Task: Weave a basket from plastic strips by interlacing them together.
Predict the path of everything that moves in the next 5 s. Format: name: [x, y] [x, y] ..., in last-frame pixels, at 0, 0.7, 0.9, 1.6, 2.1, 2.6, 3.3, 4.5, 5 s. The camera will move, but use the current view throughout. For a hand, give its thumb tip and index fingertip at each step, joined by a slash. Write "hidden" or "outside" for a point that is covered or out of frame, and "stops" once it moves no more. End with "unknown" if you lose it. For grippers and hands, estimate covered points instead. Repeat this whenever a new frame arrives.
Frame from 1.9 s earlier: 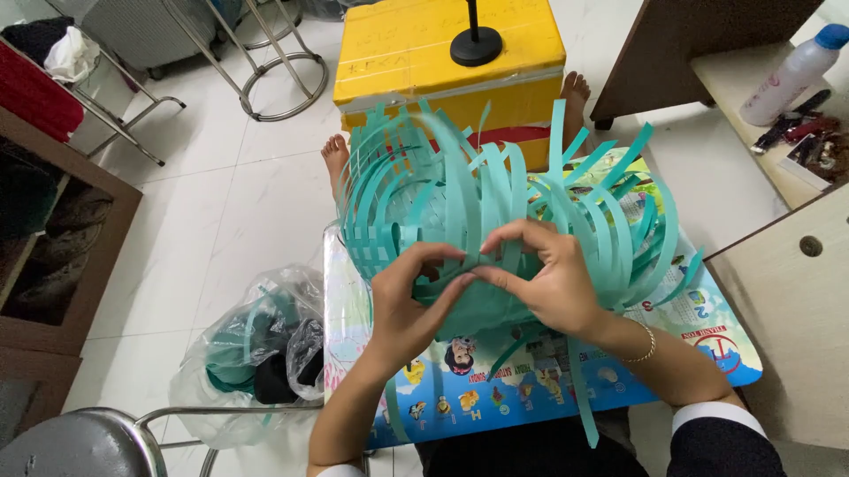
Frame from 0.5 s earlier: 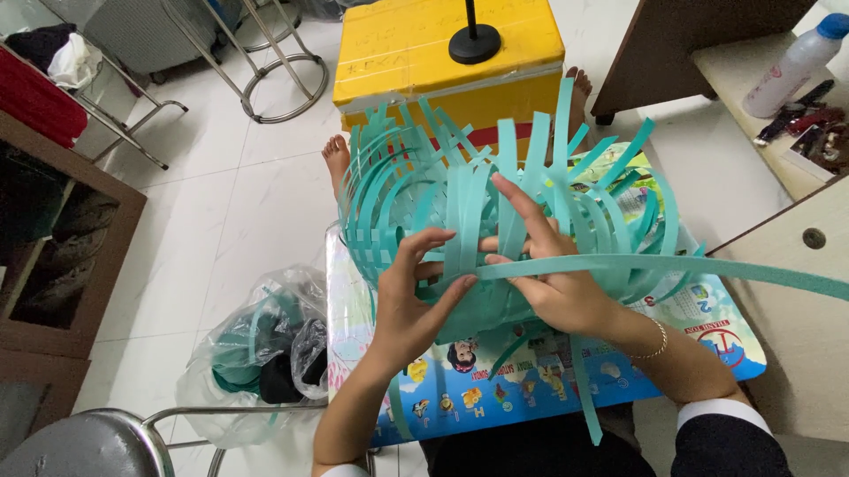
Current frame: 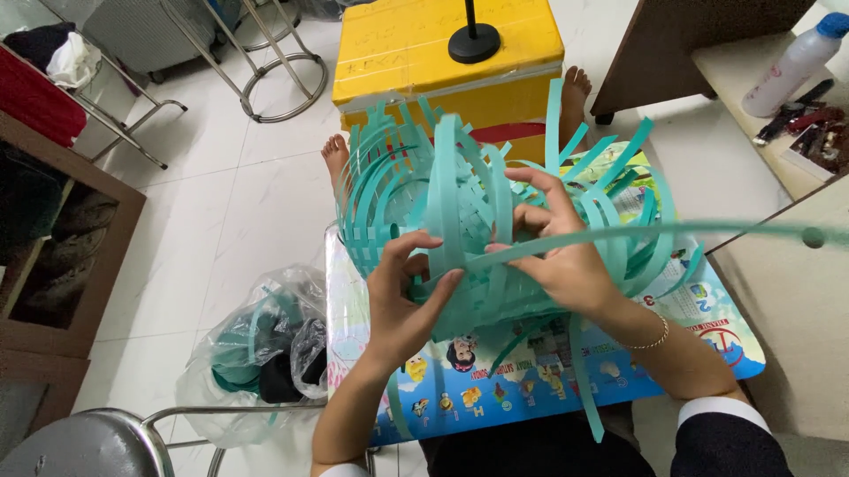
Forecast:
teal woven plastic-strip basket: [491, 238] [484, 232] [482, 232] [492, 236] [495, 237] [489, 233] [486, 229] [481, 218] [481, 218]
left hand: [457, 274]/[434, 240] [416, 255]/[417, 233] [411, 258]/[413, 229] [460, 286]/[460, 256] [474, 285]/[454, 238] [458, 276]/[435, 237] [441, 256]/[415, 223] [402, 234]/[380, 222] [407, 240]/[378, 213]
right hand: [487, 254]/[508, 168] [499, 249]/[522, 156] [499, 262]/[520, 168] [478, 275]/[490, 202] [492, 262]/[482, 215] [501, 242]/[488, 200] [493, 255]/[491, 225] [584, 265]/[544, 164] [582, 256]/[545, 151]

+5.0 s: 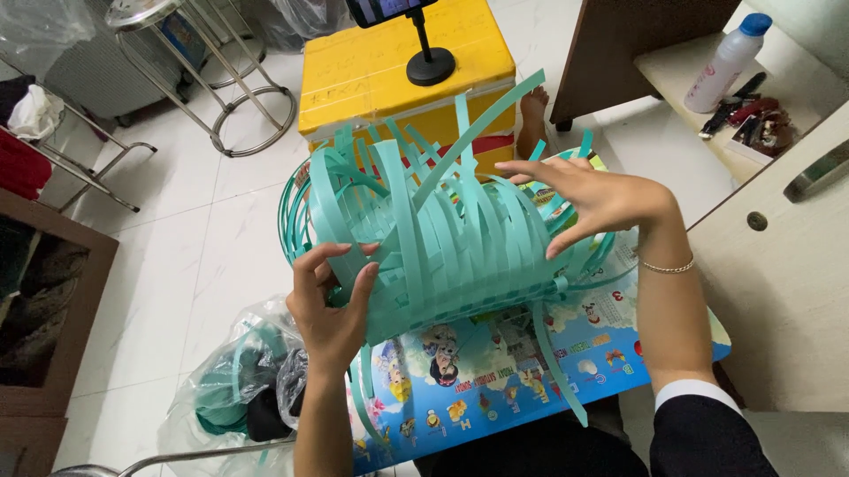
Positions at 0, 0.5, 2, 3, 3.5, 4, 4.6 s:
teal woven plastic-strip basket: [443, 238] [445, 239] [453, 241] [427, 226] [433, 219] [439, 213] [429, 210]
left hand: [373, 266]/[342, 244] [373, 265]/[342, 246] [461, 310]/[465, 276] [453, 290]/[450, 256] [389, 249]/[364, 196] [248, 273]/[327, 197] [359, 228]/[362, 207]
right hand: [543, 264]/[497, 169] [557, 269]/[498, 181] [543, 272]/[550, 201] [474, 283]/[447, 219] [471, 262]/[451, 190] [477, 266]/[450, 195] [485, 253]/[457, 181]

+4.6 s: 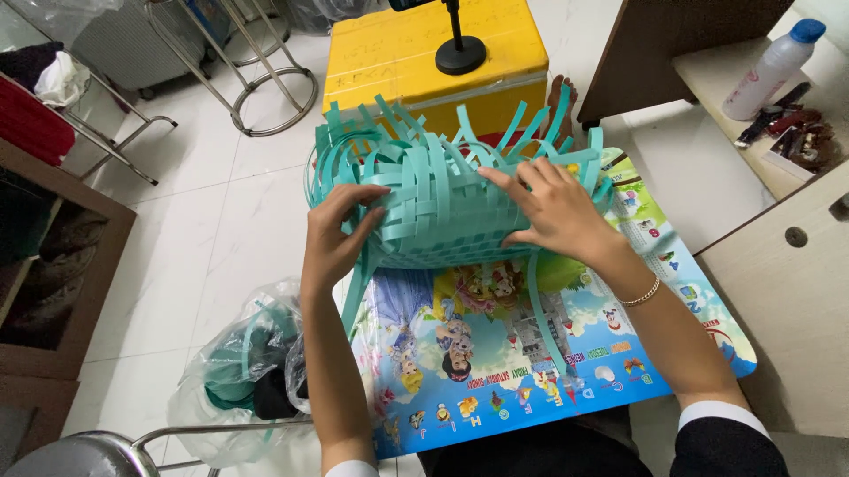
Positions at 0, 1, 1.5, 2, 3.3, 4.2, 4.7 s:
left hand: [383, 209]/[388, 189] [424, 216]/[415, 183] [453, 233]/[430, 197] [450, 245]/[441, 201] [444, 244]/[443, 200] [447, 238]/[444, 186] [444, 233]/[430, 174]
right hand: [505, 244]/[484, 169] [526, 225]/[505, 163] [526, 238]/[512, 189] [527, 243]/[513, 196] [464, 267]/[462, 258] [453, 256]/[451, 251] [468, 236]/[462, 235]

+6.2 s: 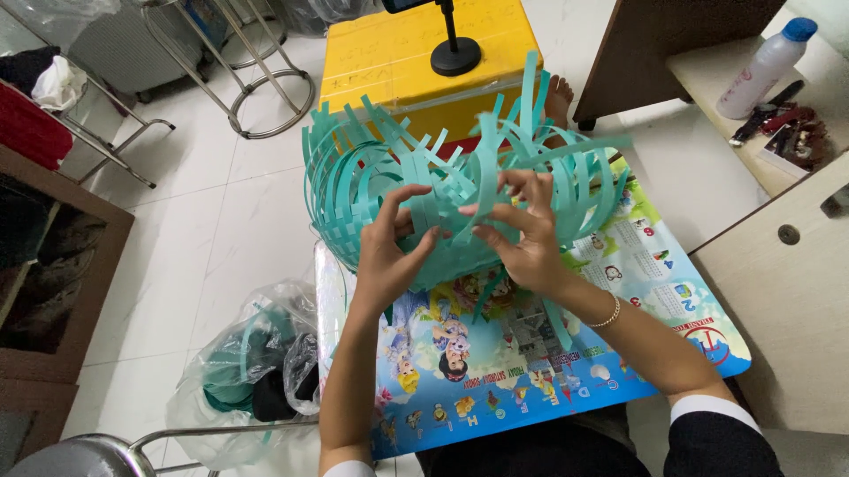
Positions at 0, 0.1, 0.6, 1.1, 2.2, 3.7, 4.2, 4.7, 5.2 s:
left hand: [439, 232]/[429, 188] [441, 233]/[431, 188] [441, 236]/[434, 194] [434, 228]/[432, 192] [408, 246]/[415, 216] [354, 215]/[368, 220] [376, 210]/[391, 208] [393, 208]/[402, 210] [408, 211]/[411, 205]
right hand: [473, 225]/[464, 210] [471, 230]/[464, 211] [506, 189]/[529, 139] [500, 242]/[491, 209] [523, 232]/[511, 203] [527, 214]/[501, 167] [517, 248]/[514, 199] [517, 240]/[517, 215] [493, 238]/[492, 218]

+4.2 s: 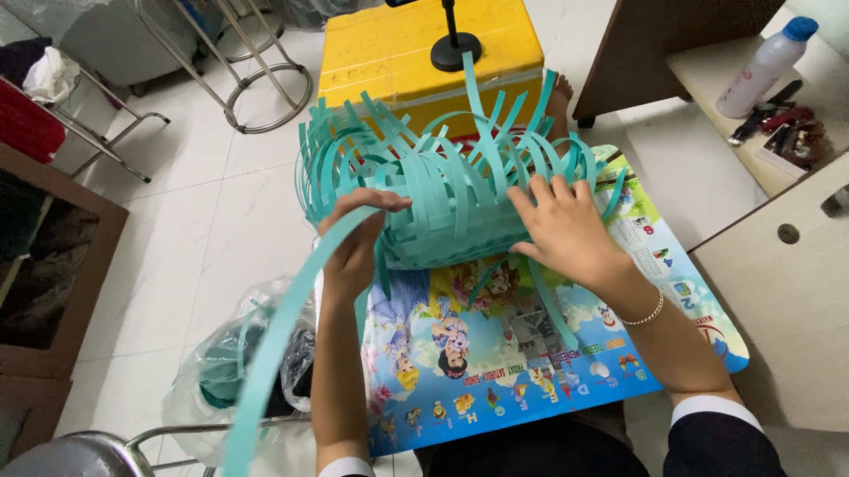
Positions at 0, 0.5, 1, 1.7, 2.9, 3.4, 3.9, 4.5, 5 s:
left hand: [378, 206]/[393, 204] [395, 204]/[404, 207] [410, 208]/[413, 202] [409, 218]/[417, 212] [396, 203]/[401, 188] [429, 224]/[426, 216] [428, 220]/[430, 224] [425, 243]/[415, 221] [435, 226]/[420, 236]
right hand: [517, 246]/[515, 196] [517, 237]/[518, 213] [495, 236]/[494, 215] [451, 223]/[450, 211] [431, 227]/[438, 212] [434, 218]/[437, 206] [446, 208]/[432, 198] [433, 204]/[438, 211] [428, 201]/[432, 200]

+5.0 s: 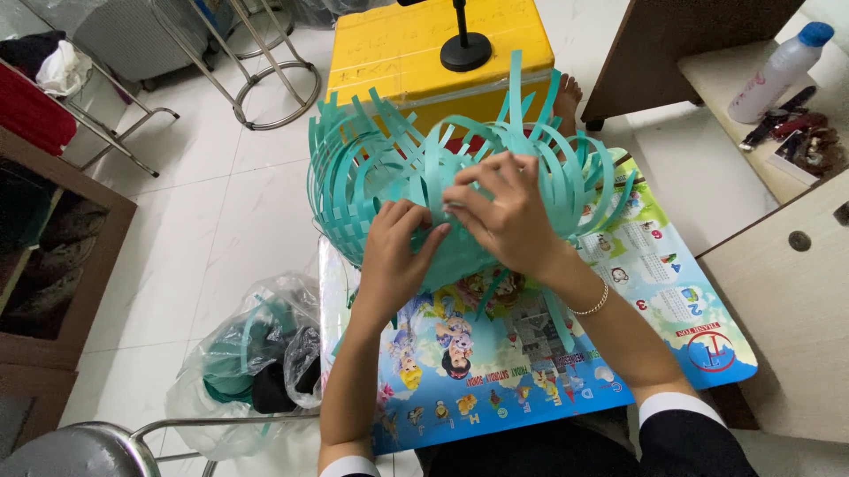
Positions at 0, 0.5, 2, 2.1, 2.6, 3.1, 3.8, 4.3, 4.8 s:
left hand: [447, 226]/[432, 235] [434, 213]/[417, 236] [417, 202]/[425, 199] [417, 202]/[425, 199] [444, 228]/[444, 223] [449, 232]/[438, 240] [433, 211]/[428, 228] [430, 206]/[432, 211] [429, 203]/[435, 192]
right hand: [442, 201]/[446, 199] [458, 220]/[464, 206] [507, 203]/[515, 197] [515, 186]/[518, 183] [519, 150]/[527, 145] [537, 177]/[528, 179] [582, 211]/[584, 202] [583, 213]/[576, 199] [491, 239]/[484, 234]

